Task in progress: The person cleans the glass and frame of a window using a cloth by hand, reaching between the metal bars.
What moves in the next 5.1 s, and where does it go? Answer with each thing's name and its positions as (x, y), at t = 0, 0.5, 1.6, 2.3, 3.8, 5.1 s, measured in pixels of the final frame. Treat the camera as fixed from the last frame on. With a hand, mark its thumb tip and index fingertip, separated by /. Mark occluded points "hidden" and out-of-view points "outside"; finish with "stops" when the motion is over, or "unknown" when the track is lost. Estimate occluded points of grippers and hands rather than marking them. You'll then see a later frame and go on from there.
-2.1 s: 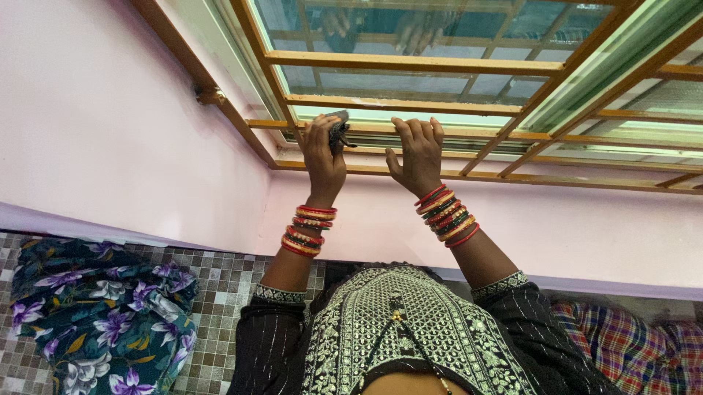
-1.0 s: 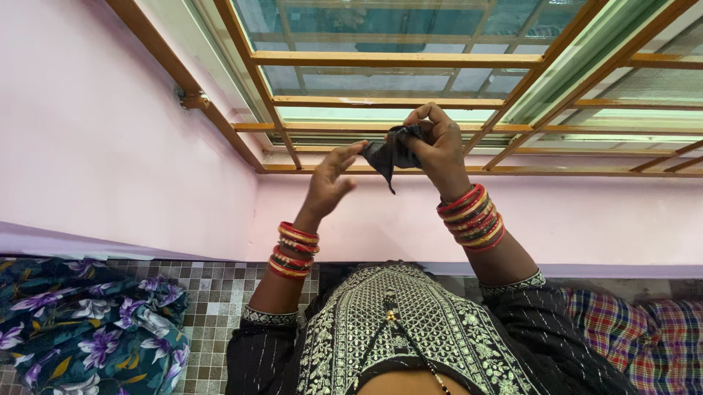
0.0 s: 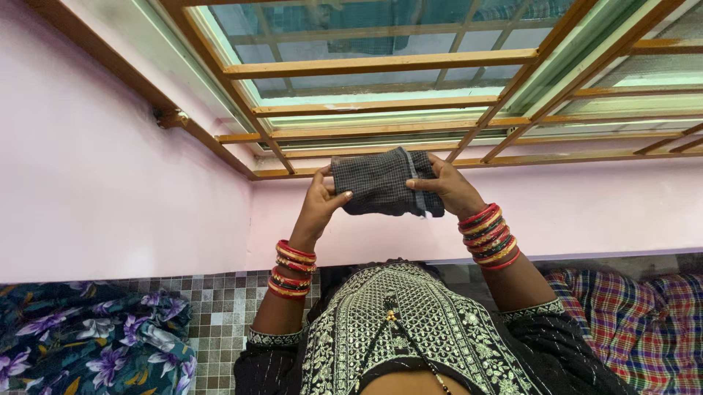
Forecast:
dark checked cloth: (386, 183) (376, 182) (327, 153) (385, 204) (389, 162) (446, 173)
left hand: (351, 193)/(342, 168) (348, 197)/(352, 177) (316, 150)/(308, 141) (372, 206)/(370, 188) (248, 131)/(227, 117) (388, 160)/(386, 143)
right hand: (411, 182)/(408, 157) (406, 189)/(401, 178) (351, 177)/(341, 150) (394, 197)/(385, 183) (380, 168)/(383, 151) (449, 168)/(447, 155)

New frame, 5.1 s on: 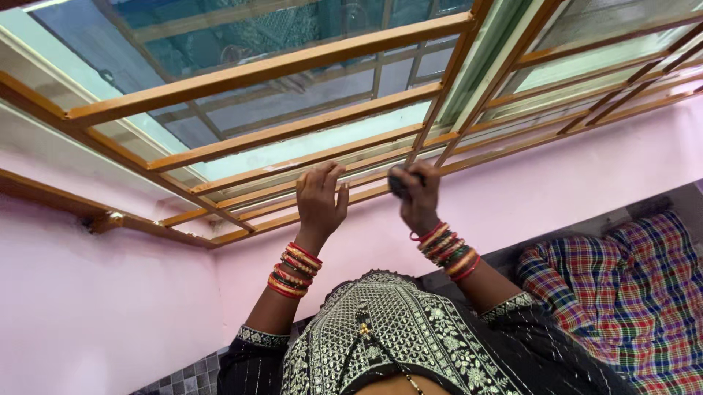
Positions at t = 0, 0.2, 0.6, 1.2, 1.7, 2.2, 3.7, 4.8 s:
dark checked cloth: (400, 182) (430, 138) (408, 161) (398, 185) (409, 148) (415, 131) (377, 124) (422, 162)
left hand: (344, 180)/(338, 165) (374, 165)/(362, 156) (384, 157)/(367, 162) (389, 153)/(370, 160) (390, 153)/(377, 157) (390, 151)/(374, 158) (383, 156)/(372, 163) (378, 169)/(372, 160)
right hand: (402, 177)/(396, 166) (432, 147)/(437, 138) (409, 165)/(408, 161) (405, 189)/(401, 181) (410, 150)/(413, 146) (427, 122)/(424, 110) (387, 128)/(381, 118) (423, 161)/(420, 150)

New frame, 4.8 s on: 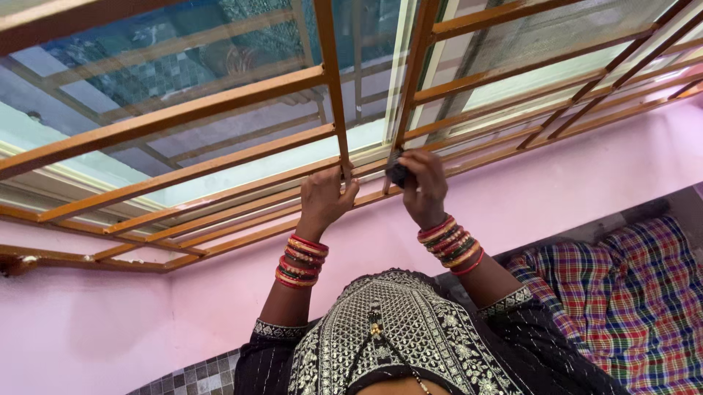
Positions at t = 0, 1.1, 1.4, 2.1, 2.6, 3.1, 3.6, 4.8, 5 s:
dark checked cloth: (398, 172) (429, 162) (377, 158) (406, 150) (369, 119) (406, 111) (575, 51) (561, 1) (359, 56)
left hand: (356, 180)/(350, 170) (379, 172)/(360, 148) (371, 157)/(369, 157) (359, 150)/(362, 151) (351, 128)/(360, 112) (338, 129)/(351, 119) (335, 124)/(349, 112) (332, 115)/(350, 111) (333, 114)/(351, 112)
right hand: (400, 172)/(395, 161) (434, 161)/(427, 148) (392, 153)/(383, 137) (410, 146)/(403, 132) (376, 123)/(373, 95) (422, 106)/(416, 86) (564, 57)/(568, 35) (562, 1)/outside (372, 56)/(374, 20)

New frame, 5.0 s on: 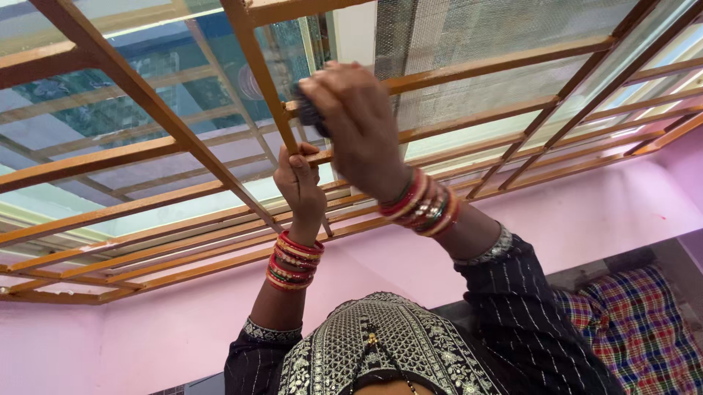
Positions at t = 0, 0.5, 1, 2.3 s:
dark checked cloth: (310, 109) (507, 66) (381, 90) outside
right hand: (323, 109)/(322, 79) (498, 66)/(500, 44) (384, 92)/(388, 64) outside

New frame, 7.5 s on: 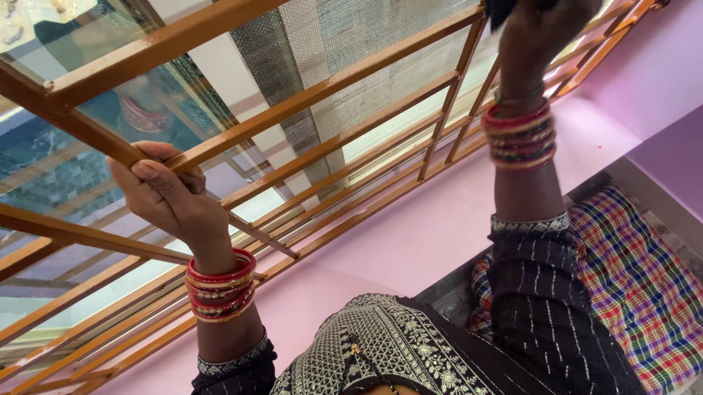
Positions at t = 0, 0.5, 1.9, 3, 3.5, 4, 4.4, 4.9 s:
dark checked cloth: (502, 11) (473, 66) (352, 188) (322, 233) (299, 241) (355, 202) (405, 171) (367, 218)
left hand: (138, 168)/(171, 159) (148, 159)/(181, 151) (210, 197)/(226, 184) (232, 220)/(253, 209) (247, 220)/(264, 207) (287, 212)/(243, 217) (351, 188)/(340, 152) (354, 165)/(343, 164)
right hand: outside (477, 66)/(486, 54) (359, 187)/(355, 181) (334, 231)/(320, 230) (307, 235)/(294, 230) (357, 200)/(351, 193) (400, 171)/(393, 165) (375, 218)/(365, 214)

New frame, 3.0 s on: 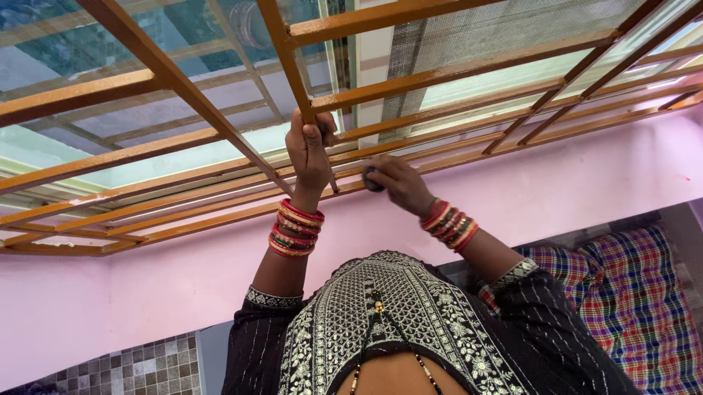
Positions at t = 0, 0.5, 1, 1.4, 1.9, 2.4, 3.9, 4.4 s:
dark checked cloth: (372, 179) (346, 178) (414, 159) (478, 143) (419, 179) hidden (394, 177) (395, 181)
left hand: (306, 129)/(325, 127) (316, 136)/(331, 130) (352, 143)/(312, 132) (424, 141)/(429, 97) (437, 116)/(426, 112) (439, 114)/(426, 111) (437, 115)/(417, 115) (445, 113)/(429, 113)
right hand: (384, 181)/(372, 174) (355, 176)/(346, 166) (416, 157)/(414, 148) (472, 142)/(469, 133) (427, 182)/(418, 174) (356, 190)/(351, 184) (399, 175)/(389, 164) (402, 182)/(396, 173)

